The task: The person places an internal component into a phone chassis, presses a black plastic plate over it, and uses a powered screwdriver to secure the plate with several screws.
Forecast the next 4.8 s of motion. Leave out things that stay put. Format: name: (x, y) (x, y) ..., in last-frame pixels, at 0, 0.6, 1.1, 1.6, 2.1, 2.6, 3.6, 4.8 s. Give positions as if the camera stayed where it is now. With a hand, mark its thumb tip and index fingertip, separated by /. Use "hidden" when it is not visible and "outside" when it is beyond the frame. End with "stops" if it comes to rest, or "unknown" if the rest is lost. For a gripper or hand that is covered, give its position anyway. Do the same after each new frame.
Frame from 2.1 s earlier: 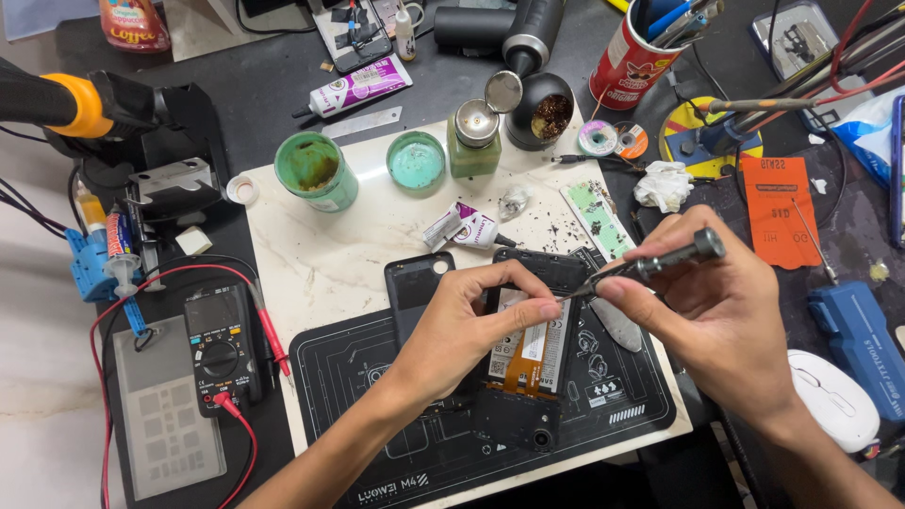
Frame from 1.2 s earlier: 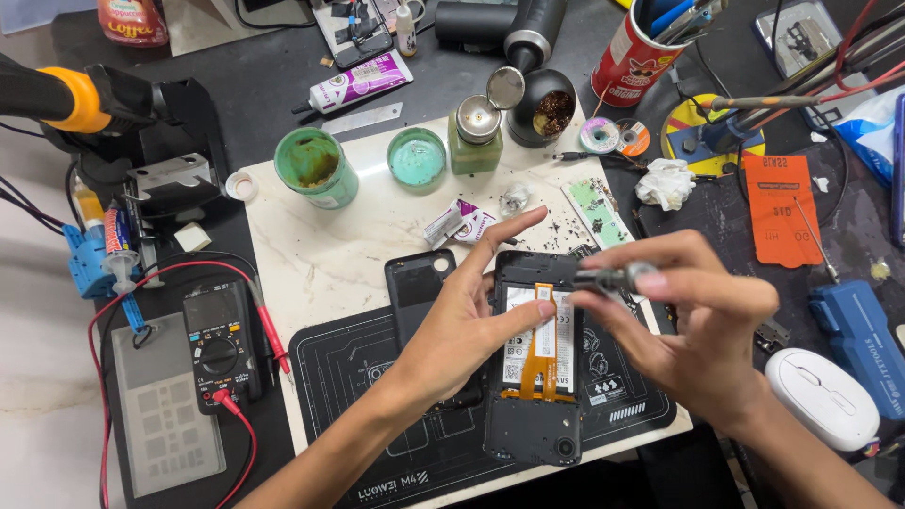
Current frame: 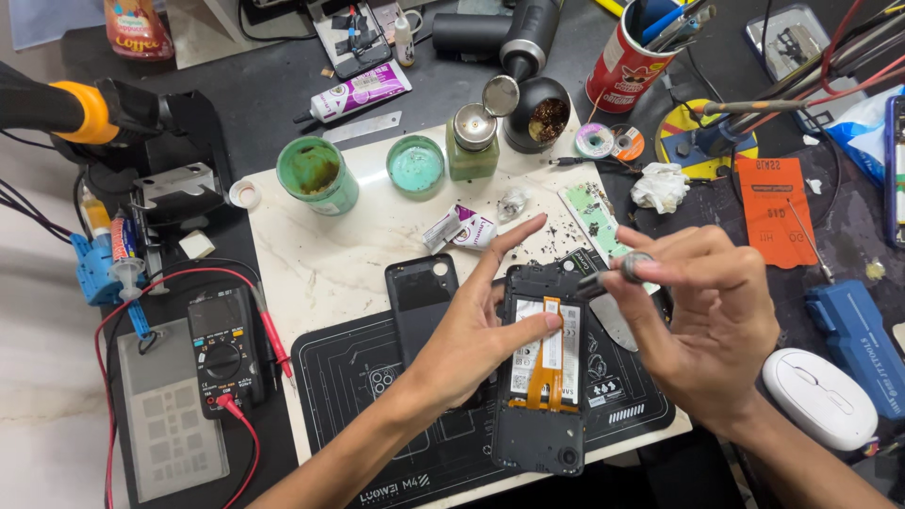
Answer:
black smartphone with open back: (543, 368) (541, 365) (526, 351) (450, 359) (491, 443) (489, 435) (466, 437) (443, 451)
dark precision screwdriver: (611, 277) (619, 280) (668, 266) (562, 335) (556, 339) stops
blue electric rotary tool with long metal bit: (860, 341) (860, 341) (860, 341) (860, 341) (860, 341) (860, 341) (866, 320) (657, 380)
left hand: (562, 325)/(546, 218) (554, 321)/(535, 211) (536, 312)/(494, 187) (481, 321)/(465, 165) (530, 442)/(572, 314) (530, 431)/(562, 277) (521, 436)/(554, 265) (481, 457)/(553, 274)
right hand: (610, 276)/(652, 254) (611, 286)/(659, 267) (678, 255)/(734, 240) (535, 304)/(544, 276) (544, 329)/(529, 305) (581, 265)/(574, 271) (806, 308)/(880, 279) (627, 400)/(636, 327)

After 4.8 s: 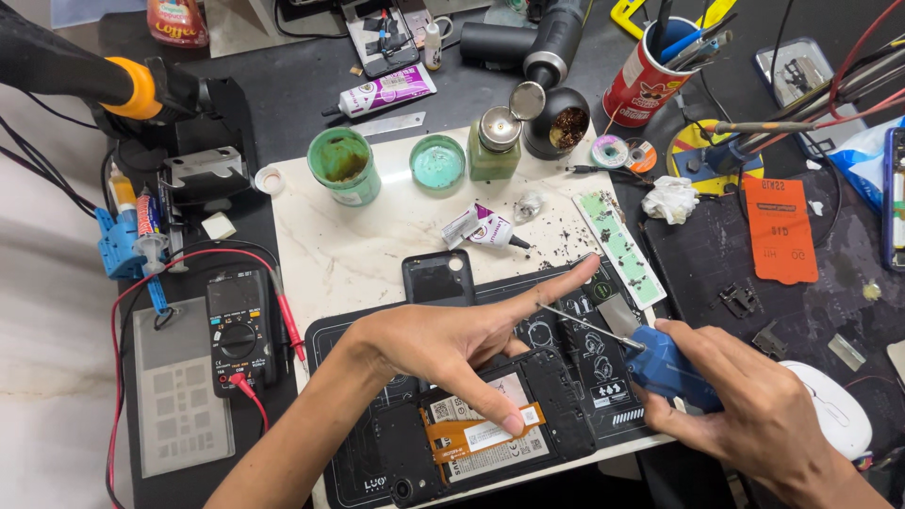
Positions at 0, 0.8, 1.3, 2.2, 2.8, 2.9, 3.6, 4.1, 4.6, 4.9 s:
black smartphone with open back: (482, 426) (490, 423) (473, 390) (477, 390) (479, 406) (478, 408) (482, 413) (487, 399) (584, 387) (549, 361)
blue electric rotary tool with long metal bit: (684, 375) (700, 375) (696, 369) (688, 361) (687, 361) (684, 365) (690, 363) (703, 364) (689, 388) (654, 379)
left hand: (522, 431)/(593, 263) (525, 428)/(587, 254) (509, 394)/(576, 247) (508, 393)/(572, 245) (518, 412)/(579, 248) (514, 412)/(575, 248) (515, 417)/(581, 253) (523, 403)/(576, 236) (627, 486)/(699, 466) (574, 507)/(576, 371)
right hand: (650, 395)/(663, 324) (666, 397)/(683, 324) (663, 393)/(685, 320) (659, 382)/(674, 313) (656, 383)/(674, 314) (654, 384)/(671, 318) (658, 384)/(677, 315) (668, 385)/(680, 323) (665, 354)/(629, 342) (601, 396)/(605, 357)

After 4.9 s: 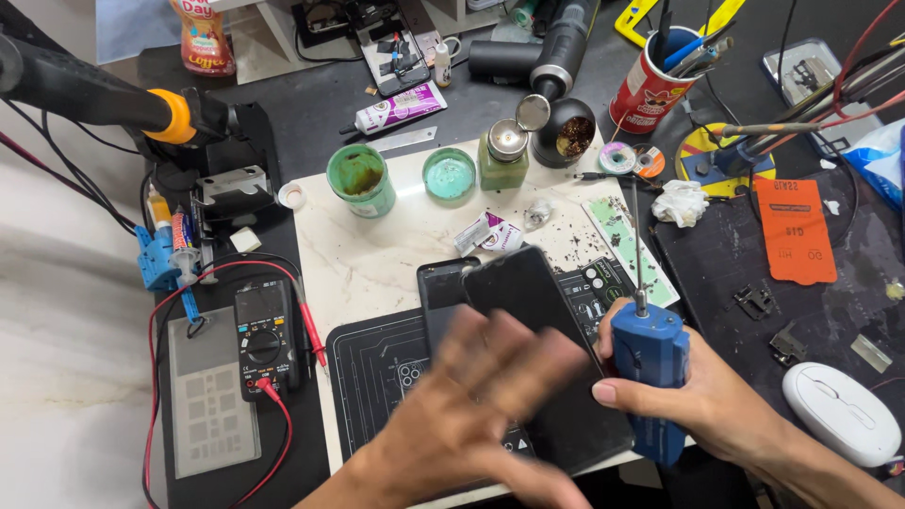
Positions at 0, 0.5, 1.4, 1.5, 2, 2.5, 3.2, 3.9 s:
black smartphone with open back: (549, 359) (497, 359) (434, 318) (437, 323) (440, 327) (436, 323) stops
blue electric rotary tool with long metal bit: (653, 376) (597, 386) (623, 355) (630, 357) (633, 356) (631, 360) (635, 355) (634, 363)
left hand: (571, 497)/(570, 362) (484, 357)/(494, 339) (446, 301)/(459, 284) (451, 310)/(463, 288) stops
right hand: (603, 395)/(607, 357) (550, 405)/(558, 367) (601, 380)/(597, 313) (610, 384)/(605, 315) (619, 390)/(610, 315) (617, 398)/(612, 323) (621, 390)/(616, 315) (621, 400)/(614, 324)

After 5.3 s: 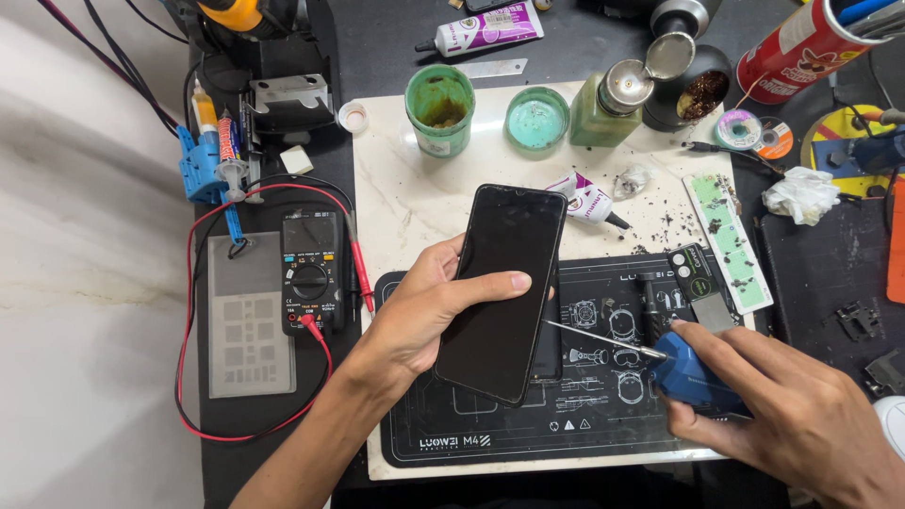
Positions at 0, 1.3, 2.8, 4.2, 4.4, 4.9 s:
black smartphone with open back: (502, 293) (497, 286) (492, 282) stops
blue electric rotary tool with long metal bit: (703, 379) (691, 389) (688, 402) (679, 402) stops
left hand: (522, 282)/(527, 255) (516, 274)/(524, 245) (509, 268)/(516, 240) (508, 266)/(521, 239) (511, 265)/(524, 241) (504, 261)/(514, 236)
right hand: (678, 410)/(687, 330) (669, 424)/(672, 343) (664, 443)/(667, 358) (653, 436)/(654, 351) (656, 429)/(658, 342) (655, 438)/(648, 351)

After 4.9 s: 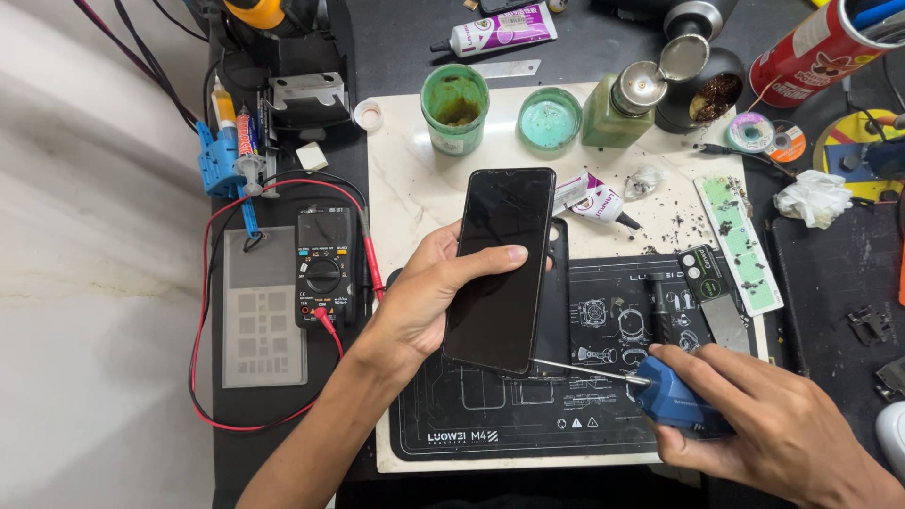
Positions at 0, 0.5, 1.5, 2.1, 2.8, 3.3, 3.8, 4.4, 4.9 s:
black smartphone with open back: (499, 270) (498, 269) (502, 231) (506, 234) (507, 236) (507, 236) (512, 237) (581, 320) (495, 352)
blue electric rotary tool with long metal bit: (686, 399) (684, 403) (711, 379) (708, 376) (696, 384) (674, 392) (660, 420) (803, 351) (768, 361)
left hand: (517, 254)/(526, 231) (516, 253)/(525, 225) (501, 247)/(491, 204) (504, 253)/(491, 209) (502, 249)/(491, 208) (500, 248)/(490, 210) (503, 251)/(495, 210) (540, 368)/(572, 246) (529, 324)/(555, 261)
right hand: (662, 435)/(657, 348) (663, 443)/(660, 353) (675, 398)/(700, 327) (668, 394)/(695, 329) (657, 400)/(682, 332) (639, 410)/(658, 343) (632, 441)/(638, 364) (771, 359)/(793, 303) (731, 381)/(743, 313)

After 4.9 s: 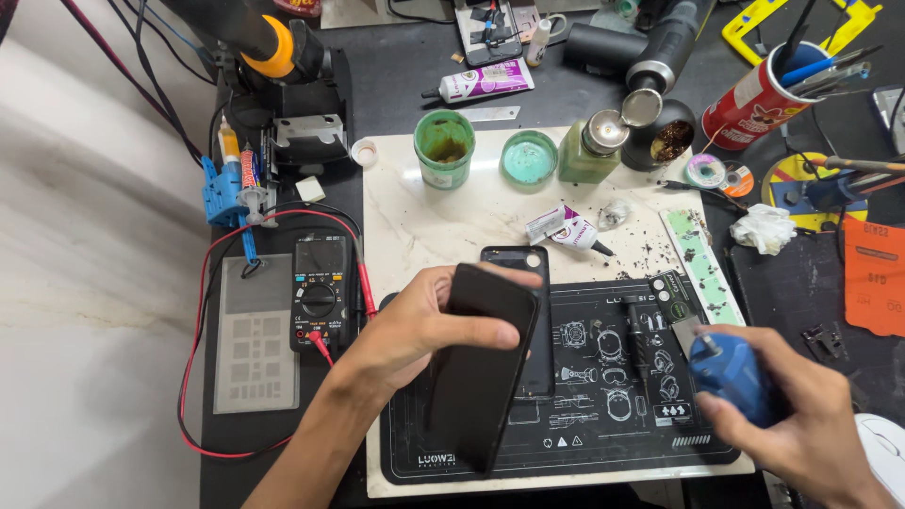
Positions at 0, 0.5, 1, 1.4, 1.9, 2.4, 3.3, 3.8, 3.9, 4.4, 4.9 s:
blue electric rotary tool with long metal bit: (735, 379) (698, 390) (693, 391) (693, 395) (688, 400) (689, 399) (687, 404) (682, 407) (679, 412) (691, 397) (690, 392)
left hand: (514, 339)/(537, 283) (518, 335)/(524, 310) (525, 343)/(524, 317) (525, 341)/(519, 319) (525, 341)/(518, 320) (524, 339)/(522, 311) (525, 338)/(521, 312) (523, 336)/(521, 309) (523, 335)/(524, 307) (522, 331)/(523, 301) (523, 335)/(522, 310)
right hand: (703, 399)/(710, 334) (668, 419)/(677, 338) (663, 422)/(677, 343) (667, 422)/(677, 347) (664, 429)/(671, 351) (663, 428)/(671, 351) (657, 432)/(666, 351) (657, 437)/(660, 351) (656, 441)/(658, 352) (658, 422)/(669, 349) (663, 417)/(674, 346)

